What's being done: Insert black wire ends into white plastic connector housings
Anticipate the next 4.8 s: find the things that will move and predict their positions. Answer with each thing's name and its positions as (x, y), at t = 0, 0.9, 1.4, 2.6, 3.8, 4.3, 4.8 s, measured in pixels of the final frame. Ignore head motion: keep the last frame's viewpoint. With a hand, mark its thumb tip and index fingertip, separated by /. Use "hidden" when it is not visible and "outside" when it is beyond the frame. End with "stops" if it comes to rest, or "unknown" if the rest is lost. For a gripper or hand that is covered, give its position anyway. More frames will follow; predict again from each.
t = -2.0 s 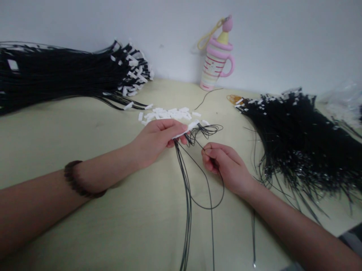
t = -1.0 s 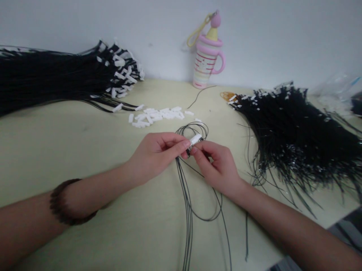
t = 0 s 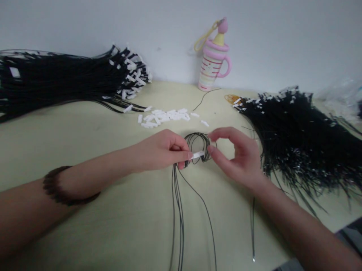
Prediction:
black wire harness with white connectors: (187, 161) (187, 150) (185, 148) (191, 148) (187, 147) (189, 149) (189, 150)
left hand: (195, 158)/(188, 166) (192, 144)/(186, 153) (190, 140)/(184, 149) (193, 141)/(192, 149) (192, 141)/(189, 149) stops
right hand: (211, 149)/(210, 140) (325, 89)/(324, 90) (203, 157)/(203, 165) (199, 153)/(194, 154) (187, 170)/(190, 177) (187, 173)/(183, 177) (192, 179)/(192, 178)

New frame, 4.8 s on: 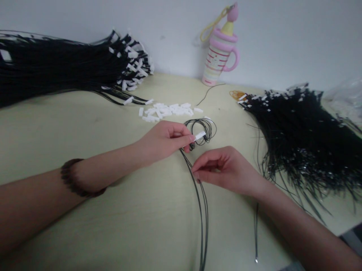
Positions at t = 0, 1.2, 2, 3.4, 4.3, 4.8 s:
black wire harness with white connectors: (192, 146) (190, 142) (189, 141) (191, 140) (193, 139) (192, 163)
left hand: (197, 139)/(191, 148) (194, 134)/(190, 143) (194, 132)/(189, 143) (193, 131)/(192, 140) (194, 131)/(193, 141) (198, 159)/(191, 169)
right hand: (195, 176)/(194, 175) (314, 92)/(288, 97) (206, 151)/(206, 159) (204, 145)/(204, 157) (201, 146)/(196, 147) (227, 127)/(227, 114)

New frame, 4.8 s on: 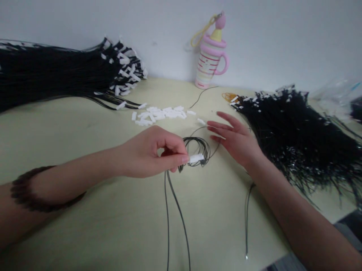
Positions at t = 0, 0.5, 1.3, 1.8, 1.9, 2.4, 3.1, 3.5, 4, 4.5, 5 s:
black wire harness with white connectors: (183, 165) (181, 149) (182, 147) (180, 143) (180, 143) (181, 144) (185, 144) (186, 168) (180, 149) stops
left hand: (188, 161)/(182, 171) (186, 141)/(180, 152) (187, 141)/(184, 148) (183, 133)/(178, 145) (183, 134)/(178, 145) (183, 135)/(179, 146) (186, 136)/(185, 145) (189, 163)/(183, 172) (186, 143)/(179, 153) stops
right hand: (218, 129)/(218, 116) (183, 172)/(176, 173) (307, 90)/(303, 94) (194, 153)/(194, 161) (193, 152)/(193, 159) (193, 150)/(190, 157) (193, 150)/(188, 151) (208, 137)/(205, 130) (174, 188)/(175, 180) (172, 187)/(175, 174) (179, 188)/(170, 186)

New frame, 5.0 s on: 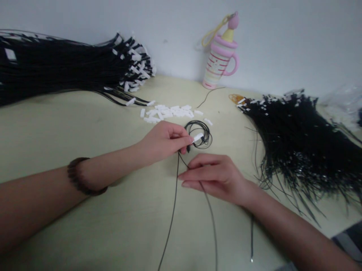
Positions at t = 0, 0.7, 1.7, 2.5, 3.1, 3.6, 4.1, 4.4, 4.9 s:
black wire harness with white connectors: (189, 148) (189, 143) (189, 139) (190, 139) (196, 147) (200, 164) (196, 153) (189, 143) (187, 139)
left hand: (196, 141)/(190, 150) (193, 135)/(189, 143) (192, 131)/(188, 140) (192, 132)/(188, 142) (199, 143)/(195, 152) (207, 158)/(197, 168) (198, 161)/(193, 168) (194, 140)/(188, 148) (191, 135)/(188, 142)
right hand: (188, 187)/(180, 184) (211, 145)/(207, 137) (202, 154)/(199, 160) (205, 149)/(207, 162) (202, 152)/(198, 161) (211, 143)/(210, 145) (225, 134)/(220, 126) (181, 192)/(180, 191) (303, 101)/(301, 99)

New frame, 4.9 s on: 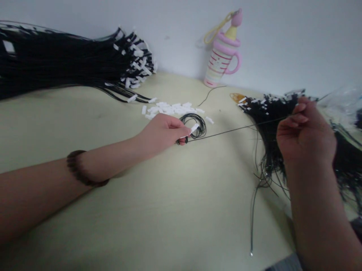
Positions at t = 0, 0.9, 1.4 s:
black wire harness with white connectors: (188, 136) (190, 136) (199, 145)
left hand: (192, 133)/(190, 140) (193, 130)/(186, 141) (200, 140)/(195, 152)
right hand: (303, 101)/(301, 99) (205, 148)/(203, 153) (204, 153)/(201, 156)

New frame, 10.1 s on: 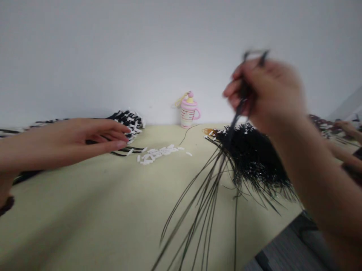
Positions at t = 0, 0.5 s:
black wire harness with loose ends: (226, 147) (171, 204)
left hand: (131, 147)/(127, 136) (169, 166)/(164, 174)
right hand: (244, 67)/(230, 82) (179, 193)/(181, 193)

